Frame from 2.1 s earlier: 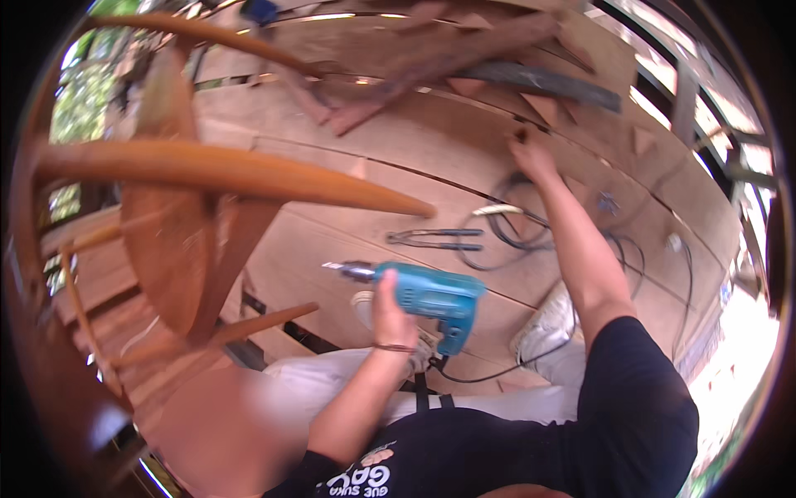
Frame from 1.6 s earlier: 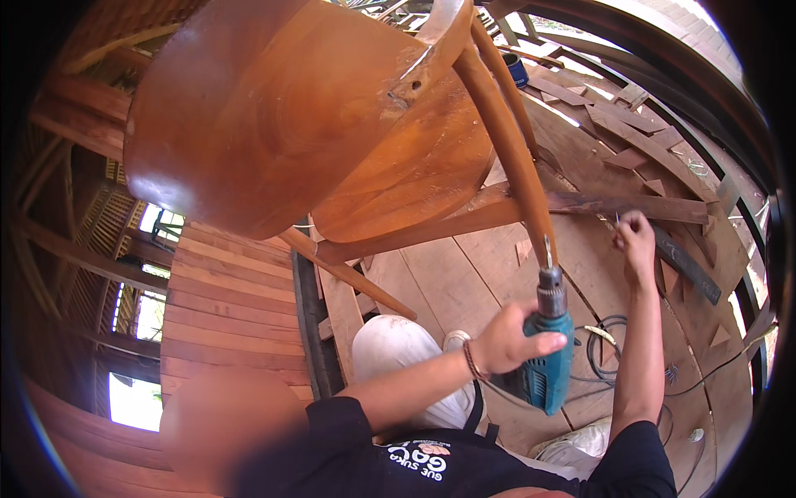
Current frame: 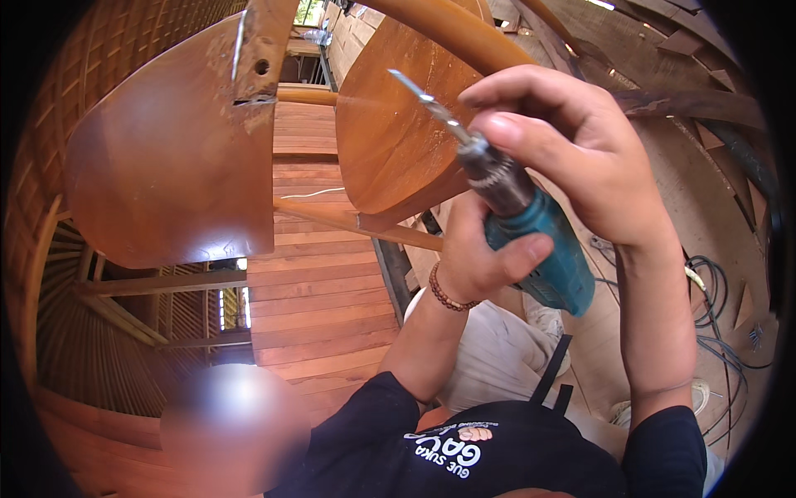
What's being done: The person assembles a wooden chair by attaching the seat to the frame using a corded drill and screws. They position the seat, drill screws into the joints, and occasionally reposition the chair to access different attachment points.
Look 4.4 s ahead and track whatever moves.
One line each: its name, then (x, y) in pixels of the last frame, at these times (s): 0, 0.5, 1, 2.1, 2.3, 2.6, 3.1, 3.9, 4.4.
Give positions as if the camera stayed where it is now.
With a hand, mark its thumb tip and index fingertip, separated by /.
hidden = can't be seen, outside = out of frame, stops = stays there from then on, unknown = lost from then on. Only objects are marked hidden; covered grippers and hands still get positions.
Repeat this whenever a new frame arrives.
teal corded drill: (535, 230) (504, 215) (498, 207) (477, 187) (467, 177) (468, 188) (484, 182) (473, 191) (470, 189)
wooden armchair: (336, 124) (336, 124) (336, 124) (336, 124) (336, 124) (336, 124) (358, 78) (352, 80) (350, 78)
small metal screw: (405, 81) (315, 97) (296, 90) (267, 92) hidden hidden hidden hidden hidden
left hand: (544, 242)/(534, 188) (489, 203)/(505, 161) (505, 186)/(499, 153) (477, 158)/(472, 131) (447, 149)/(453, 122) (307, 191)/(321, 175) (161, 42)/(160, 85) (150, 64)/(152, 104) (157, 72)/(161, 103)
right hand: (518, 140)/(488, 115) (571, 337)/(547, 204) (547, 297)/(537, 207) (528, 285)/(518, 187) (520, 273)/(507, 175) (519, 259)/(498, 170) (548, 230)/(497, 172) (530, 235)/(489, 166) (526, 234)/(486, 166)

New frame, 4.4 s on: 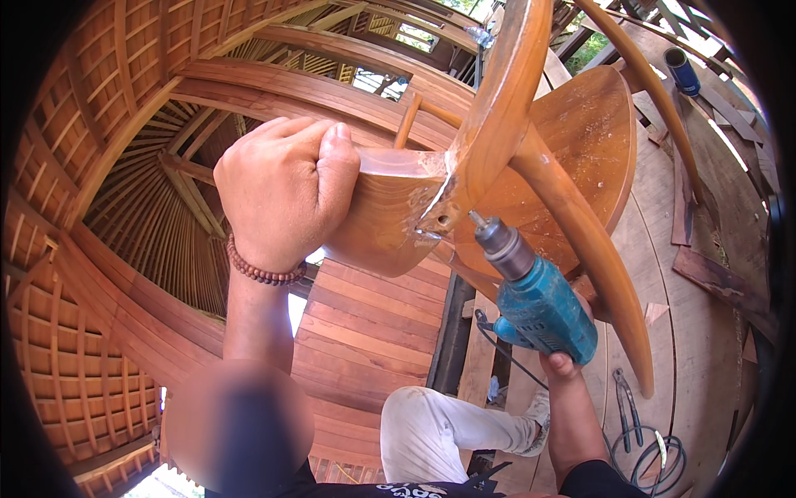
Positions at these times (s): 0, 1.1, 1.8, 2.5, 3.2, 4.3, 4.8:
teal corded drill: (540, 303) (535, 295) (539, 288) (584, 305) (587, 300) (589, 308) (582, 307)
wooden armchair: (498, 181) (511, 170) (502, 173) (500, 182) (494, 186) (493, 180) (498, 185)
left hand: (340, 128)/(335, 146) (365, 118)/(351, 144) (387, 123)/(373, 137) (402, 107)/(381, 127) (395, 110)/(378, 134) (386, 108)/(373, 129) (390, 107)/(370, 123)
right hand: (554, 360)/(563, 287) (555, 354)/(559, 280) (569, 338)/(552, 280) (605, 360)/(590, 304) (608, 355)/(590, 308) (614, 361)/(594, 305) (605, 360)/(591, 302)

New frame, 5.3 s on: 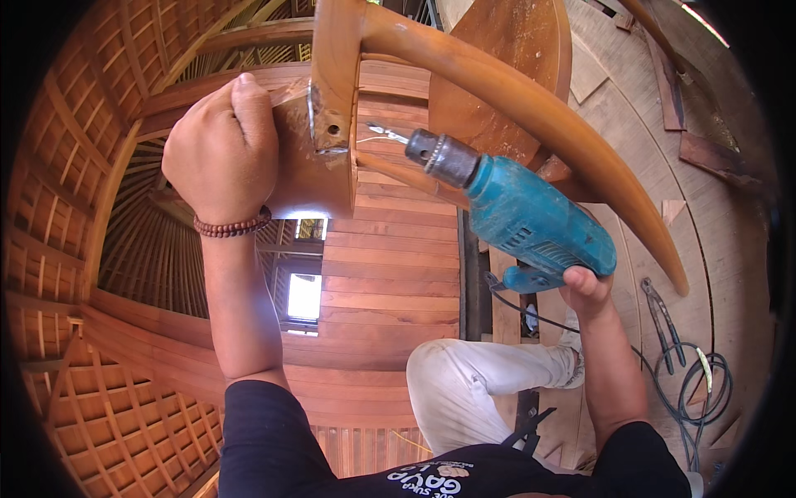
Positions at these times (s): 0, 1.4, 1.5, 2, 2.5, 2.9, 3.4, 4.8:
teal corded drill: (525, 218) (523, 189) (526, 187) (528, 183) (532, 192) (535, 197) (509, 206) (506, 198)
wooden armchair: (442, 106) (364, 158) (365, 152) (370, 127) (382, 110) (428, 114) (441, 99) (422, 86)
left hand: (246, 74)/(249, 92) (257, 68)/(261, 99) (261, 70)/(262, 100) (266, 70)/(261, 98) (254, 75)/(264, 94) (268, 68)/(262, 94) (257, 73)/(250, 112) (266, 74)/(264, 107)
right hand: (572, 273)/(553, 200) (565, 246)/(521, 195) (565, 244)/(523, 192) (564, 238)/(524, 187) (563, 252)/(541, 179) (568, 258)/(553, 196) (555, 267)/(540, 186) (558, 249)/(518, 191)

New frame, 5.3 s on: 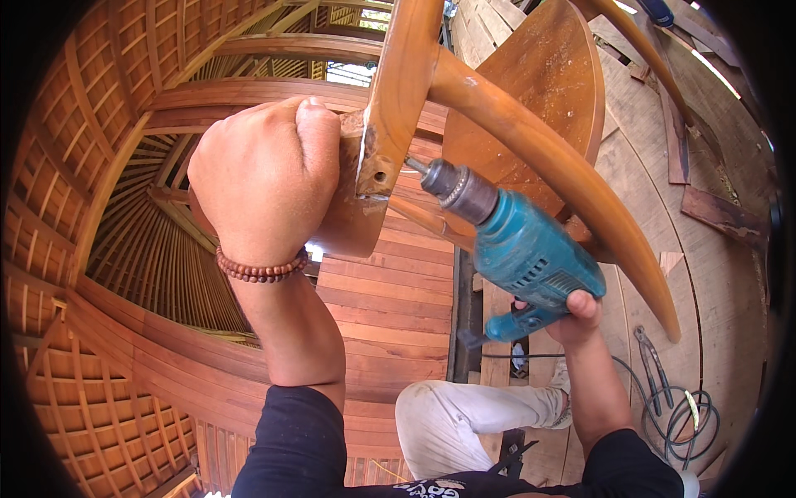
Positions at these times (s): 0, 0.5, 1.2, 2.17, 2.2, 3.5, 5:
right hand: (573, 300)/(533, 248) (566, 301)/(539, 244) (558, 306)/(531, 248) (560, 305)/(531, 249) (559, 305)/(531, 248) (578, 309)/(522, 251) (586, 301)/(532, 258)

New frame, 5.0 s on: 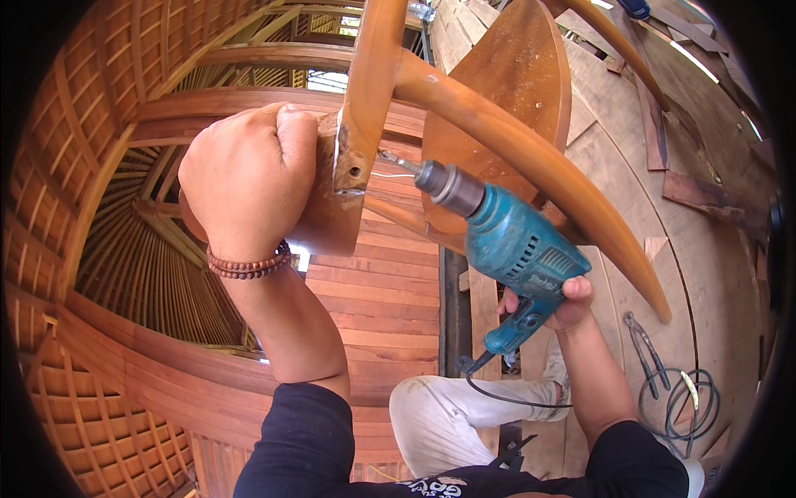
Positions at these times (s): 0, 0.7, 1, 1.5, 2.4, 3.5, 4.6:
teal corded drill: (514, 244) (508, 244) (506, 235) (503, 240) (506, 233) (564, 291) (628, 339)
wooden armchair: (442, 131) (447, 130) (442, 127) (436, 128) (430, 120) (405, 157) (382, 166)
left hand: (287, 107)/(283, 136) (284, 106)/(281, 134) (287, 106)/(284, 135) (293, 107)/(290, 134) (297, 105)/(291, 132) (193, 203)/(199, 188) (389, 226)/(391, 175)
right hand: (571, 285)/(514, 248) (564, 288)/(509, 243) (570, 278)/(508, 241) (571, 266)/(502, 249) (569, 258)/(500, 239) (604, 308)/(577, 283) (644, 346)/(668, 341)

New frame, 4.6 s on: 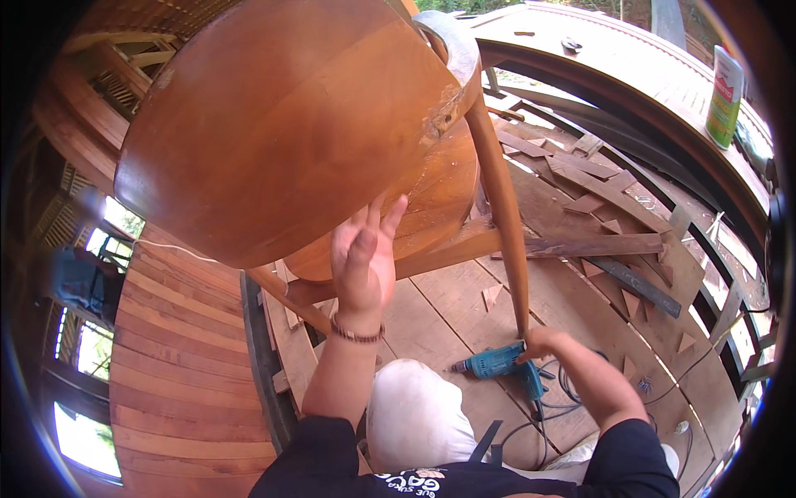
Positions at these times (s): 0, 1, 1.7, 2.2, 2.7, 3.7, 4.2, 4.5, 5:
wooden armchair: (367, 168) (371, 171) (371, 164) (360, 188) (341, 193) (336, 158) stops
left hand: (358, 230)/(355, 186) (425, 148)/(400, 117) (421, 147)/(393, 114) (424, 193)/(417, 164) (285, 448)/(292, 445) (183, 432)/(206, 440) unknown
right hand: (515, 362)/(531, 352) (504, 243)/(513, 218) (501, 246)/(513, 219) (503, 256)/(515, 229) (527, 322)/(539, 300) unknown

